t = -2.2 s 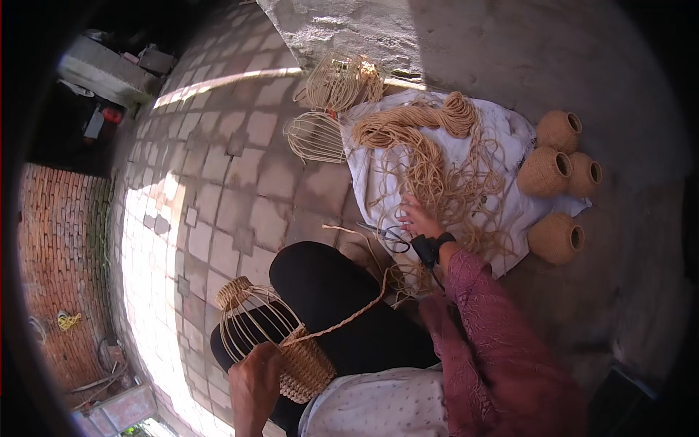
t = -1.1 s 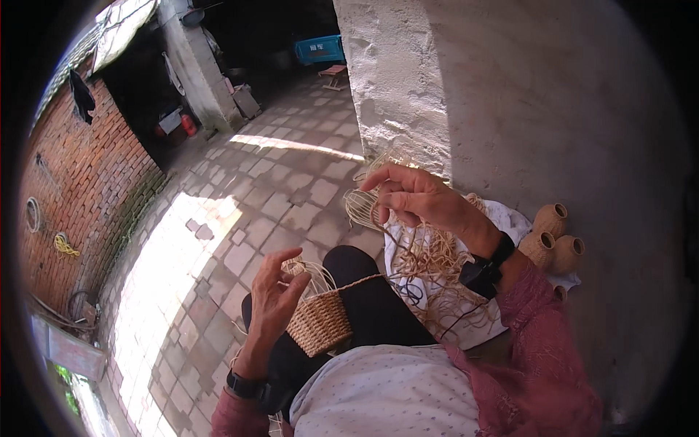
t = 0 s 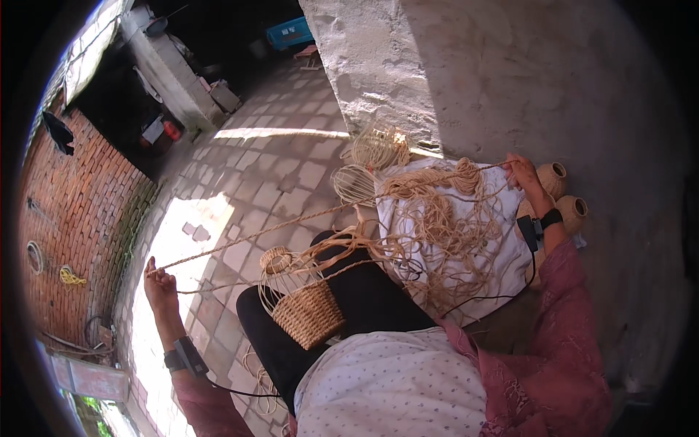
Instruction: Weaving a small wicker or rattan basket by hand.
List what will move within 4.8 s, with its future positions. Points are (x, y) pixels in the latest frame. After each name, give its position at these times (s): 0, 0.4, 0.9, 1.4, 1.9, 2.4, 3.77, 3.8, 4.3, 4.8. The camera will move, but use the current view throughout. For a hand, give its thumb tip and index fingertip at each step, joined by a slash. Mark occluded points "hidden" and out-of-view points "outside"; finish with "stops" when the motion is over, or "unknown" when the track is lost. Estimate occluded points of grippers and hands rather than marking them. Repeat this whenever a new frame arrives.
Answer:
long twisted straw cord: (311, 216) (261, 274) (245, 316) (283, 247) (334, 241) (230, 287) (313, 296) (322, 294) (333, 318) (315, 271)
left hand: (149, 265)/(152, 256) (148, 269)/(154, 265) (205, 296)/(235, 284) (263, 256)/(268, 246) (307, 250)/(307, 238) (154, 313)/(155, 308) (291, 324)/(303, 320) (292, 328)/(304, 329) (323, 322)/(324, 324) (307, 283)/(308, 272)
right hand: (508, 155)/(504, 162) (508, 181)/(503, 176) (261, 297)/(228, 240) (319, 228)/(314, 225) (377, 244)/(367, 266) (441, 179)/(435, 200) (328, 279)/(330, 279) (341, 273)/(343, 273) (345, 320)/(340, 312) (332, 268)/(330, 273)

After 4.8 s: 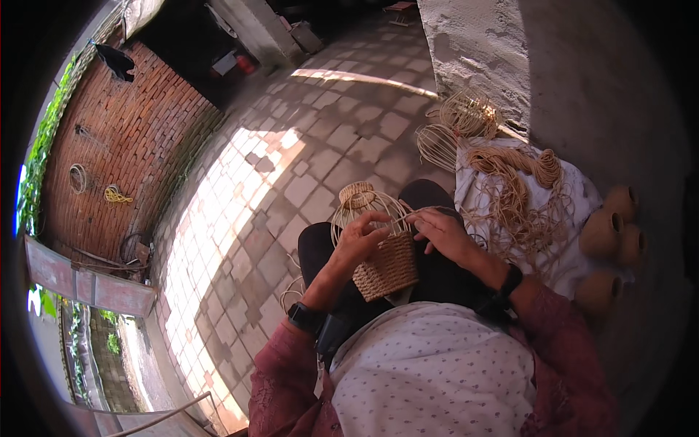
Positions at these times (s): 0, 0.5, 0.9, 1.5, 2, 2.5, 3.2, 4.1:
long twisted straw cord: (399, 221) (382, 217) (409, 207) (389, 219) (387, 219) (350, 244) (363, 244) (349, 248)
left hand: (387, 231)/(389, 220) (354, 242)/(345, 234) (395, 235)/(409, 213) (388, 220)/(388, 192) (373, 245)/(383, 215) (346, 257)/(338, 236) (354, 254)/(354, 226) (337, 256)/(336, 242)
right hand: (417, 221)/(412, 226) (429, 210)/(426, 210) (421, 224)/(420, 221) (396, 231)/(390, 227) (392, 234)/(393, 229) (372, 241)/(368, 237) (373, 243)/(372, 237) (363, 248)/(358, 243)

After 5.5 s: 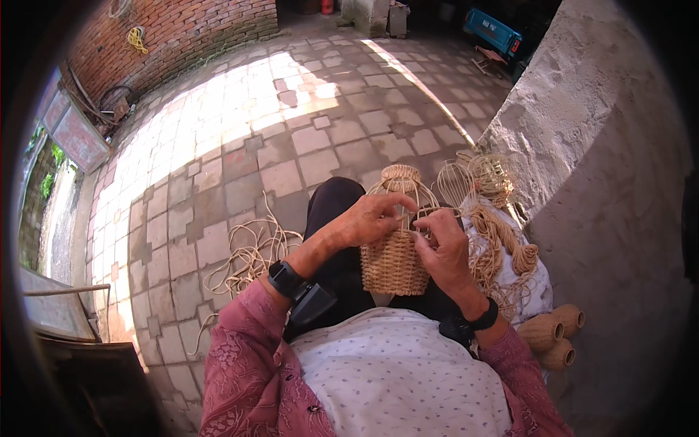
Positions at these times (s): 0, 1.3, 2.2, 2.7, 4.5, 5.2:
long twisted straw cord: (411, 229) (416, 229) (409, 230) (407, 229) (395, 229) (398, 230)
left hand: (399, 223)/(411, 210) (403, 233)/(404, 229) (397, 226)/(411, 223) (383, 218)/(392, 212) (375, 234)/(373, 229) (377, 235)/(376, 229)

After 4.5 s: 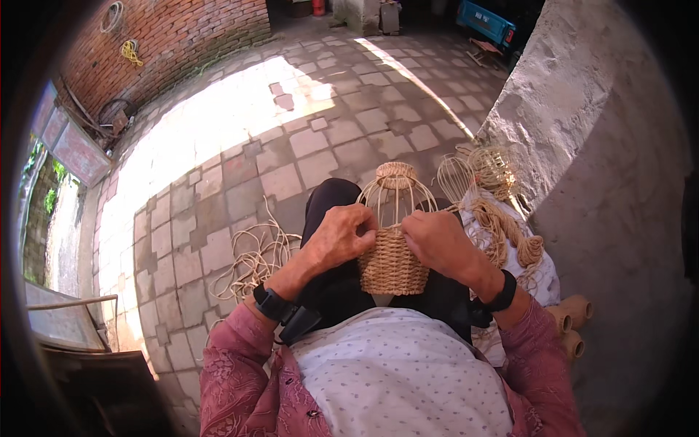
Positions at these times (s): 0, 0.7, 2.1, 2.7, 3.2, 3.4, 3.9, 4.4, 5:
long twisted straw cord: (391, 227) (393, 228) (406, 232) (408, 233) (411, 238) (411, 235) stops
left hand: (370, 234)/(369, 229) (372, 234)/(372, 228) (370, 234)/(383, 229) (378, 219)/(386, 216) (382, 235)/(390, 235) (377, 245)/(385, 241) (373, 244)/(377, 236) (379, 229)/(386, 226) (376, 230)/(387, 234)
right hand: (409, 238)/(411, 235) (411, 243)/(414, 238) (428, 235)/(430, 231) (434, 236)/(433, 235) (434, 239)/(434, 237) (432, 239)/(433, 238) (431, 239)/(430, 238) (428, 237)/(430, 237) (426, 236)/(427, 236)

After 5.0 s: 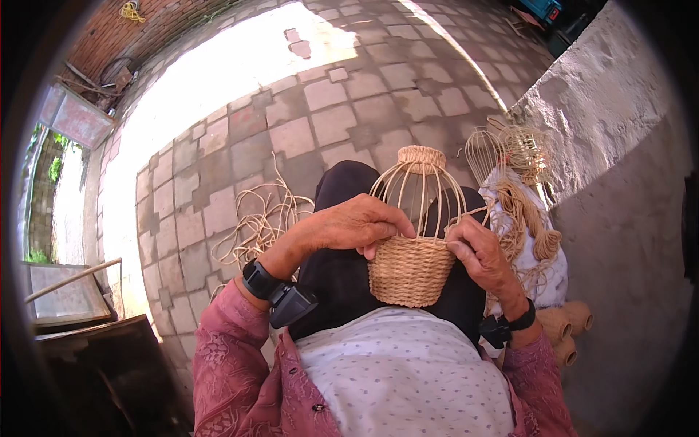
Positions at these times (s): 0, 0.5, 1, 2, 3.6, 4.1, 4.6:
long twisted straw cord: (430, 239) (425, 239) (423, 238) (398, 236) (426, 237) (429, 240) (432, 241)
left hand: (395, 231)/(408, 236) (390, 233)/(399, 227) (388, 241)/(389, 233) (380, 242)/(384, 233) (390, 235)/(393, 224) (392, 239)/(409, 231) (399, 239)/(409, 238)
right hand: (452, 244)/(453, 243) (452, 242)/(454, 242) (452, 246)/(454, 243) (410, 245)/(411, 239) (459, 236)/(457, 227) (451, 245)/(455, 241) (457, 248)/(457, 245)

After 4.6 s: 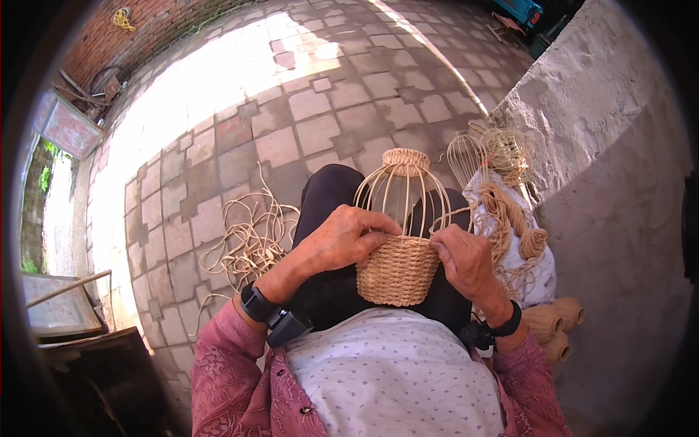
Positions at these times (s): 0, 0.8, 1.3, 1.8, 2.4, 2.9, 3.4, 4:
long twisted straw cord: (415, 238) (404, 237) (425, 235) (427, 229) (420, 231) (420, 222) (417, 220) (423, 228)
left hand: (383, 238)/(393, 237) (366, 234)/(374, 227) (395, 230)/(403, 224) (392, 233)/(394, 240) (386, 235)/(384, 245) (364, 244)/(364, 246) (350, 240)/(355, 240) (362, 236)/(365, 237)
right hand: (441, 244)/(440, 242) (436, 239)/(435, 237) (449, 239)/(448, 231) (448, 242)/(442, 238) (439, 250)/(443, 248) (447, 244)/(448, 230) (443, 254)/(447, 246) (470, 241)/(474, 234)

